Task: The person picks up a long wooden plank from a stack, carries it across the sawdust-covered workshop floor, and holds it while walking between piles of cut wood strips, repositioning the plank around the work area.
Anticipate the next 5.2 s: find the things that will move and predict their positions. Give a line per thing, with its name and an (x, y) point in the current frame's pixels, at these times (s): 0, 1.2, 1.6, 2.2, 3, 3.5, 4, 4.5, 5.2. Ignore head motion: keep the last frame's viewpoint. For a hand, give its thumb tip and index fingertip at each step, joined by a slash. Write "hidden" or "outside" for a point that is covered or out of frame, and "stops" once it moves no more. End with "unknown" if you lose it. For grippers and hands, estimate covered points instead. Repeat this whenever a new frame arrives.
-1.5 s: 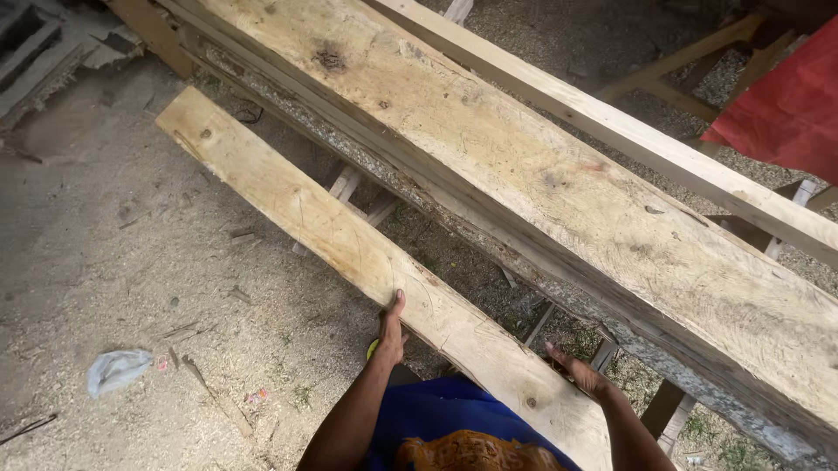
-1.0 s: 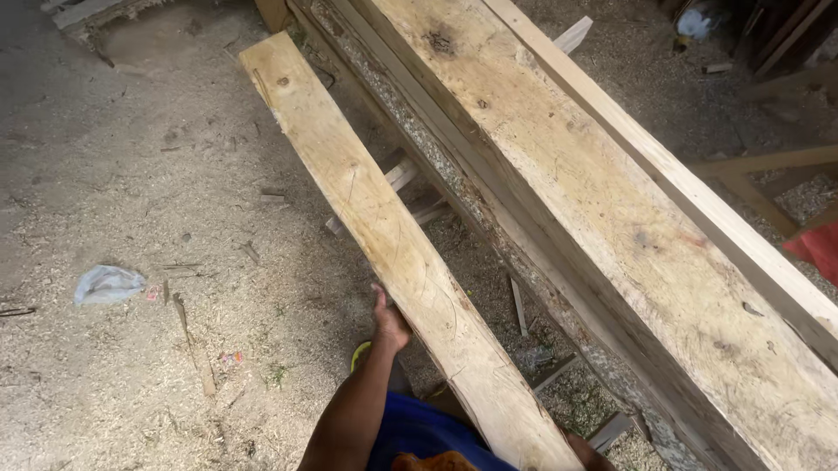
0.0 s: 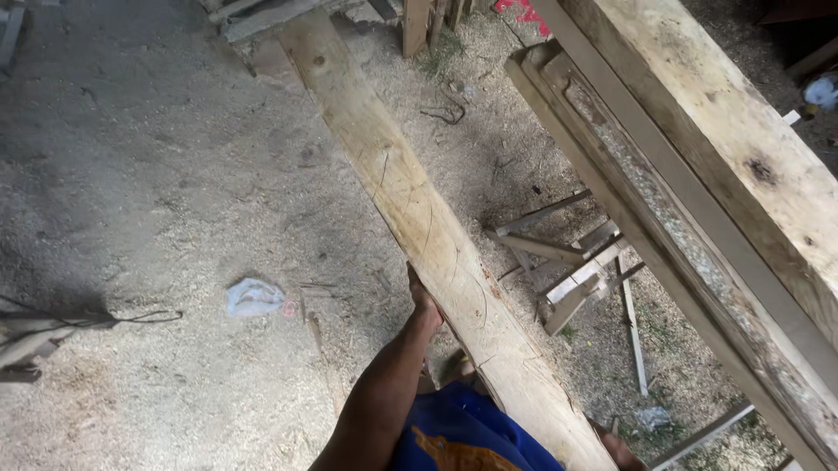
long wooden plank: (452, 275) outside outside (330, 27) (346, 46) (362, 59) (380, 88) (400, 112) (401, 98)
left hand: (404, 252)/(437, 246) outside outside (343, 78)/(378, 88) (341, 69)/(374, 96) (384, 139)/(414, 149) (407, 175)/(431, 182) (422, 180)/(438, 186) (398, 139)/(424, 141)
right hand: (590, 396)/(574, 408) (402, 78)/(400, 110) (385, 71)/(383, 101) (385, 57)/(382, 86) (466, 136)/(456, 159) (482, 145)/(471, 168) (448, 143)/(438, 165) (490, 190)/(476, 209) (470, 150)/(454, 171)

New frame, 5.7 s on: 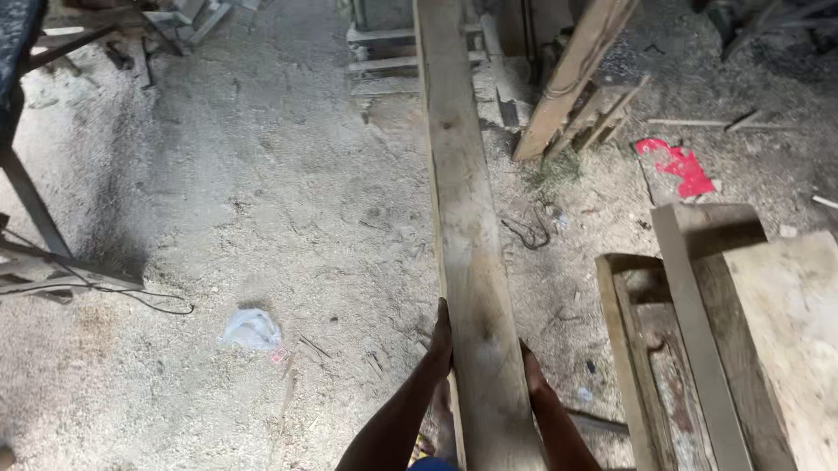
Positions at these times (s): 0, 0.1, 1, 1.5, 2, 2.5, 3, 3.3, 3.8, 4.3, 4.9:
long wooden plank: (466, 216) (469, 239) (489, 312) (480, 287) (480, 265) (487, 280) (483, 269) (483, 257) (480, 247) (478, 235) (479, 213)
left hand: (442, 299)/(461, 301) (447, 322)/(469, 333) (466, 408)/(500, 411) (470, 403)/(485, 403) (474, 395)/(480, 392) (483, 410)/(496, 418) (480, 401)/(491, 414) (480, 394)/(490, 400) (479, 380)/(489, 388) (479, 362)/(476, 359) (478, 343)/(488, 355)
right hand: (515, 335)/(490, 343) (516, 336)/(491, 343) (533, 404)/(500, 407) (534, 425)/(508, 409) (540, 415)/(510, 401) (549, 429)/(515, 419) (543, 414)/(512, 407) (542, 405)/(518, 393) (540, 391)/(511, 383) (537, 373)/(520, 366) (536, 349)/(511, 348)

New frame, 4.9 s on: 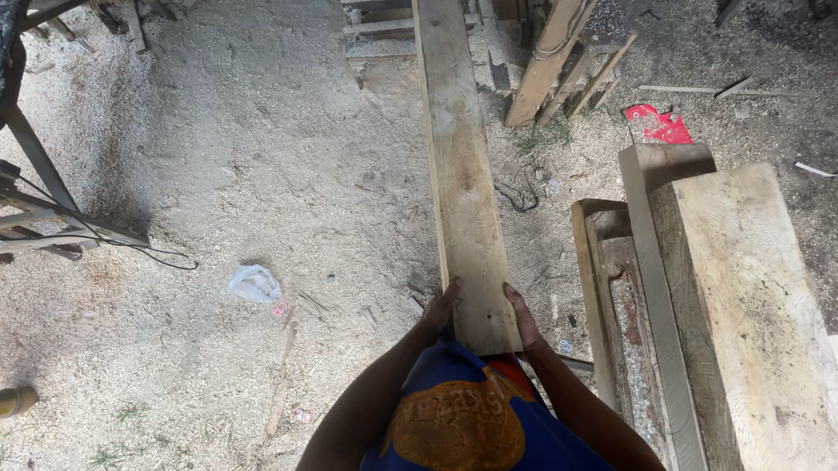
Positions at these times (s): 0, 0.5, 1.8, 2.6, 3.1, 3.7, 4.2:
long wooden plank: (462, 164) (459, 153) (458, 133) (456, 114) (455, 109) (452, 100) (450, 89)
left hand: (458, 281)/(469, 296) (456, 270)/(466, 291) (456, 247)/(467, 268) (454, 230)/(465, 257) (450, 219)/(460, 244) (448, 208)/(459, 235) (446, 203)/(458, 226)
right hand: (510, 285)/(490, 290) (505, 273)/(486, 279) (505, 247)/(483, 259) (502, 230)/(481, 244) (498, 218)/(476, 233) (495, 205)/(474, 223) (491, 194)/(468, 207)

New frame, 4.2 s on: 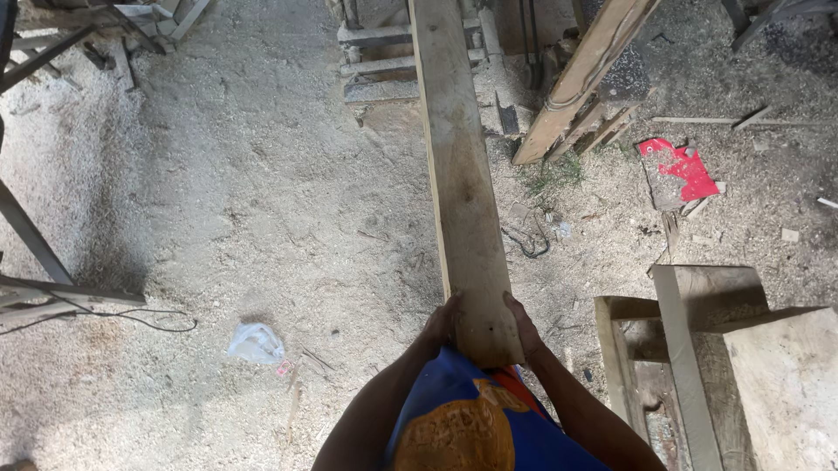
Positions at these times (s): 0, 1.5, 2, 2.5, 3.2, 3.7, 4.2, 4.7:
long wooden plank: (460, 170) (457, 154) (455, 145) (454, 133) (452, 112) (451, 104) (449, 97) (449, 87)
left hand: (458, 294)/(471, 312) (451, 258)/(465, 273) (448, 244)/(461, 261) (447, 230)/(460, 248) (447, 216)/(457, 242) (460, 225)/(455, 204) (444, 194)/(452, 218) (441, 181)/(451, 204)
right hand: (508, 291)/(481, 296) (500, 256)/(476, 268) (497, 241)/(474, 253) (495, 227)/(471, 240) (494, 210)/(469, 221) (492, 201)/(468, 212) (488, 190)/(466, 203) (487, 180)/(464, 191)

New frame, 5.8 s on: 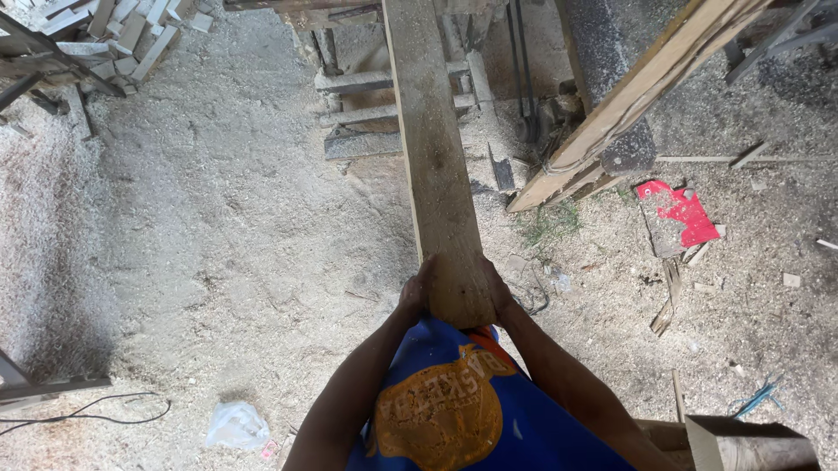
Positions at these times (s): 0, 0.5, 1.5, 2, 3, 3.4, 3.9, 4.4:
long wooden plank: (433, 154) (429, 143) (427, 138) (426, 124) (423, 103) (425, 99) (424, 99) (422, 87)
left hand: (431, 262)/(437, 262) (428, 251)/(434, 274) (420, 231)/(431, 257) (419, 212)/(429, 239) (417, 187)/(424, 212) (417, 182)/(426, 211) (415, 177)/(424, 208) (409, 165)/(422, 195)
right hand: (482, 252)/(456, 257) (476, 244)/(453, 252) (472, 228)/(449, 235) (468, 210)/(447, 220) (464, 182)/(441, 191) (465, 177)/(450, 186) (463, 171)/(450, 184) (461, 158)/(448, 171)

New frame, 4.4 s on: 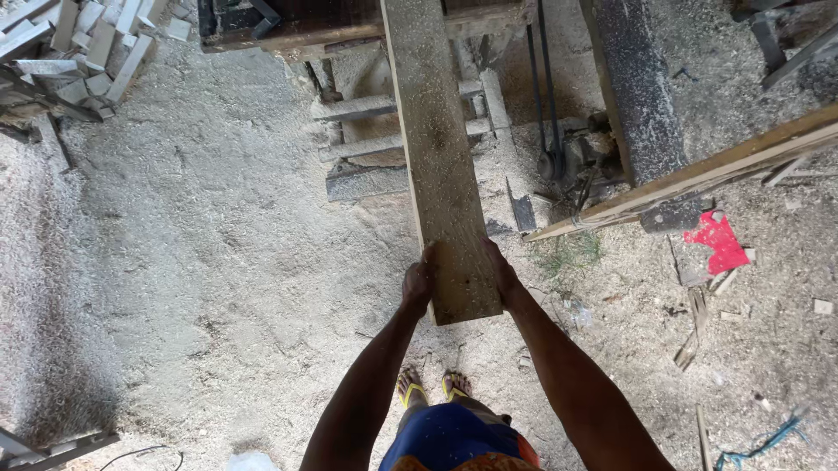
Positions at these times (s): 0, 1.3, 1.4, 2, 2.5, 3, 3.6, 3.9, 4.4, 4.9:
long wooden plank: (439, 150) outside stops
left hand: (427, 245)/(441, 269) (665, 338)/(653, 322) (710, 343)/(700, 325) outside outside outside outside outside outside outside
right hand: (487, 238)/(469, 240) (709, 313)/(708, 321) (741, 324)/(738, 322) outside outside outside outside outside outside outside

